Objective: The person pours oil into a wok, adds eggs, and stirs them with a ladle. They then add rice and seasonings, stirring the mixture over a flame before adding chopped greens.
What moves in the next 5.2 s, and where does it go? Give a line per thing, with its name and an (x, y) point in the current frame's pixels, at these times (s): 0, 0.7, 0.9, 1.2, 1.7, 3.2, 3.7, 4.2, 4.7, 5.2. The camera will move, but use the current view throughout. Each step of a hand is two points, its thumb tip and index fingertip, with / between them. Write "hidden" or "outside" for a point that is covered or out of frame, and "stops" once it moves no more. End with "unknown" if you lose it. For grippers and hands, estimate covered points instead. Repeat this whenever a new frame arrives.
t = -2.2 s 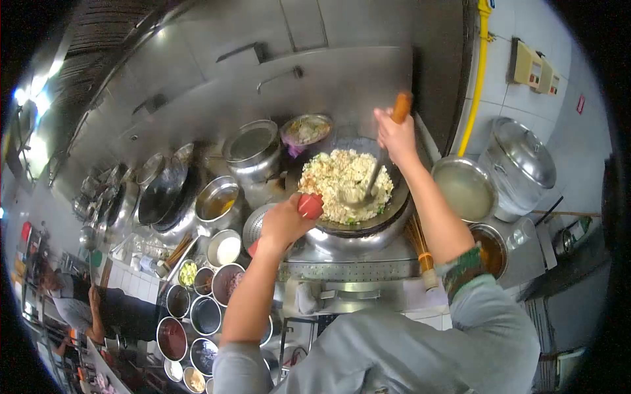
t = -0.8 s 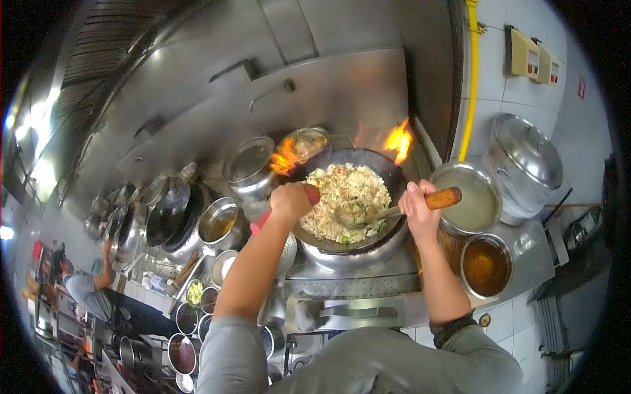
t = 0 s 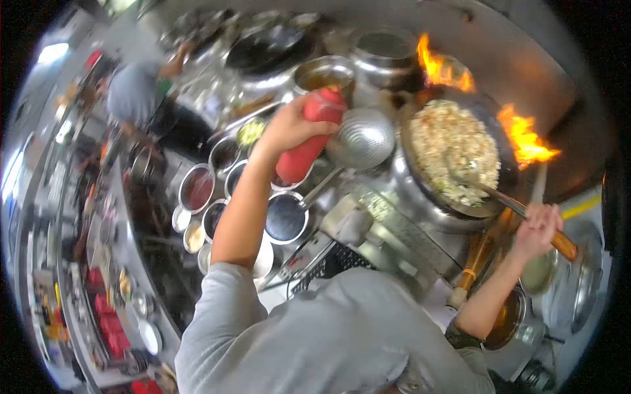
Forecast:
red squeeze bottle: (310, 136) (239, 210) stops
metal ladle with wooden handle: (511, 203) (506, 121) (501, 148) (511, 142) (527, 143) (520, 140) (549, 141) (516, 132) (540, 152) (513, 145)
black wok with fried rice: (458, 153) (458, 153) (458, 153) (462, 152) (463, 162) (458, 159) (457, 155) (456, 156) (457, 168) (461, 152)
left hand: (334, 130)/(326, 107) (244, 201)/(218, 199) (287, 198)/(268, 184) (436, 213)/(432, 194) (424, 230)/(418, 225) (440, 222)/(435, 216) (440, 203)/(435, 198) (442, 203)/(437, 197) (419, 240)/(414, 236) (442, 204)/(438, 198)
right hand: (555, 205)/(548, 220) (522, 67)/(519, 72) (532, 110)/(531, 108) (542, 109)/(537, 102) (557, 89)/(557, 103) (544, 71)/(546, 83) (576, 88)/(580, 111) (532, 85)/(537, 100) (562, 95)/(563, 113) (543, 94)/(545, 112)

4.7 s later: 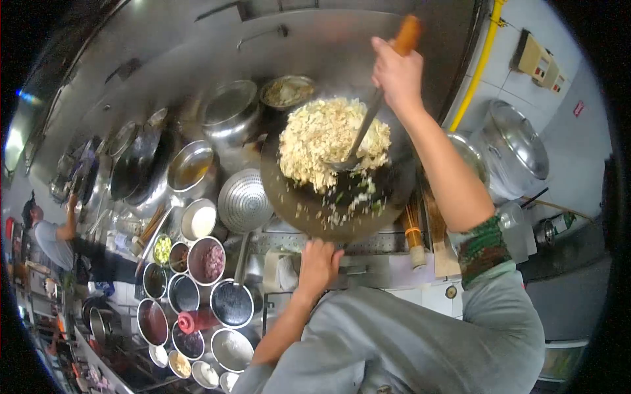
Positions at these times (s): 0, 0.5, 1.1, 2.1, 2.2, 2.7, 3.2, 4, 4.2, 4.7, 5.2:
metal ladle with wooden handle: (378, 101) (354, 116) (382, 98) (366, 80) (379, 82) (369, 108) (383, 87) (326, 72) (325, 85) (371, 119) (343, 115)
black wok with fried rice: (338, 165) (333, 150) (336, 167) (335, 153) (334, 154) (336, 156) (331, 152) (332, 156) (332, 155) (335, 167) (332, 153)
left hand: (340, 245)/(333, 245) (338, 204)/(331, 202) (347, 211)/(340, 211) (338, 203)/(330, 201) (338, 201)/(330, 200) (344, 214)/(336, 213) (328, 203)/(319, 201) (333, 201)/(325, 199) (333, 206)/(326, 204) (332, 239)/(324, 237) (335, 203)/(328, 202)
right hand: (367, 41)/(377, 55) (354, 55)/(364, 67) (373, 28)/(378, 34) (348, 29)/(357, 39) (361, 27)/(370, 37) (367, 37)/(375, 45) (378, 15)/(392, 29) (313, 22)/(325, 30) (302, 31)/(312, 37) (369, 54)/(381, 68) (339, 59)/(350, 71)

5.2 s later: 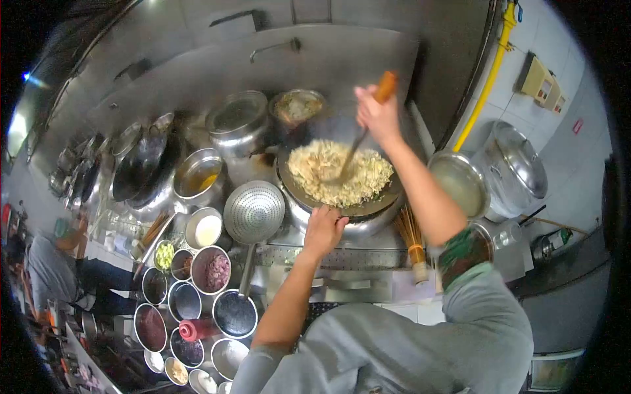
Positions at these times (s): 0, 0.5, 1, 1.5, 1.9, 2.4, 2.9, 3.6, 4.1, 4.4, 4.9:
metal ladle with wooden handle: (361, 135) (379, 112) (386, 139) (363, 120) (355, 111) (389, 138) (370, 140) (386, 128) (393, 115) (365, 121) (384, 117)
black wok with fried rice: (340, 169) (345, 171) (342, 182) (343, 169) (349, 171) (348, 181) (342, 168) (346, 173) (335, 171) (343, 167) (349, 175)
left hand: (345, 220)/(339, 218) (349, 226)/(341, 225) (343, 252)/(333, 249) (343, 221)/(336, 217) (346, 224)/(337, 222) (347, 258)/(339, 255) (348, 221)/(341, 219) (355, 228)/(347, 229) (343, 222)/(334, 220) (346, 220)/(338, 218) (350, 225)/(341, 225)
right hand: (360, 81)/(370, 93) (377, 58)/(382, 64) (399, 76)/(408, 92) (355, 69)/(368, 80) (341, 55)/(352, 65) (387, 80)/(400, 98) (376, 88)/(385, 100) (376, 54)/(381, 65) (392, 46)/(405, 60) (367, 77)/(373, 85) (380, 51)/(382, 57)

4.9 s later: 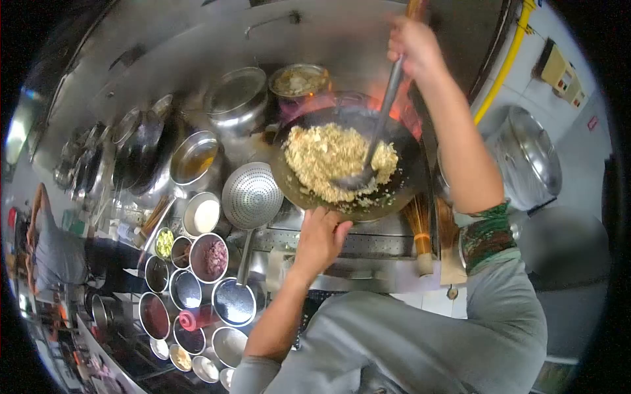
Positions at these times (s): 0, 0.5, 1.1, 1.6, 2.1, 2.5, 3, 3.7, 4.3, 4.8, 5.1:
metal ladle with wooden handle: (389, 97) (390, 113) (360, 95) (345, 77) (370, 91) (388, 124) (364, 105) (353, 90) (390, 114) (362, 115) (382, 108)
black wok with fried rice: (348, 162) (336, 160) (342, 149) (351, 147) (350, 166) (341, 170) (340, 152) (347, 153) (343, 171) (340, 154) (342, 151)
left hand: (348, 218)/(339, 217) (338, 223)/(329, 221) (345, 208)/(337, 205) (347, 206)/(338, 205) (353, 221)/(344, 224) (337, 248)/(329, 246) (343, 209)/(336, 206) (344, 208)/(337, 205) (342, 250)/(334, 246) (345, 209)/(337, 207) (345, 207)/(336, 205)
right hand: (383, 21)/(386, 28) (393, 40)/(406, 56) (360, 29)/(374, 44) (318, 17)/(332, 28) (347, 7)/(348, 15) (388, 48)/(402, 65) (362, 51)/(370, 63) (337, 34)/(343, 43) (388, 46)/(400, 63) (357, 67)/(369, 78) (380, 53)/(393, 67)

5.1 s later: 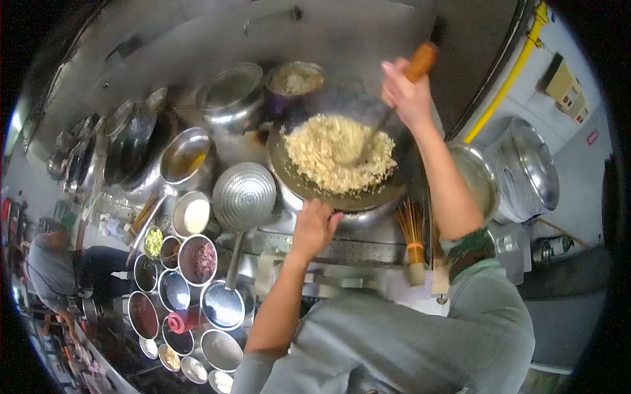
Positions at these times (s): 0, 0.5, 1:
metal ladle with wooden handle: (385, 116) (387, 111) (402, 129)
black wok with fried rice: (338, 158) (342, 164) (338, 172)
left hand: (339, 216)/(330, 214) (341, 223)/(334, 220) (336, 256)/(326, 254)
right hand: (386, 57)/(399, 73) (387, 35)/(398, 49) (426, 52)/(437, 72)

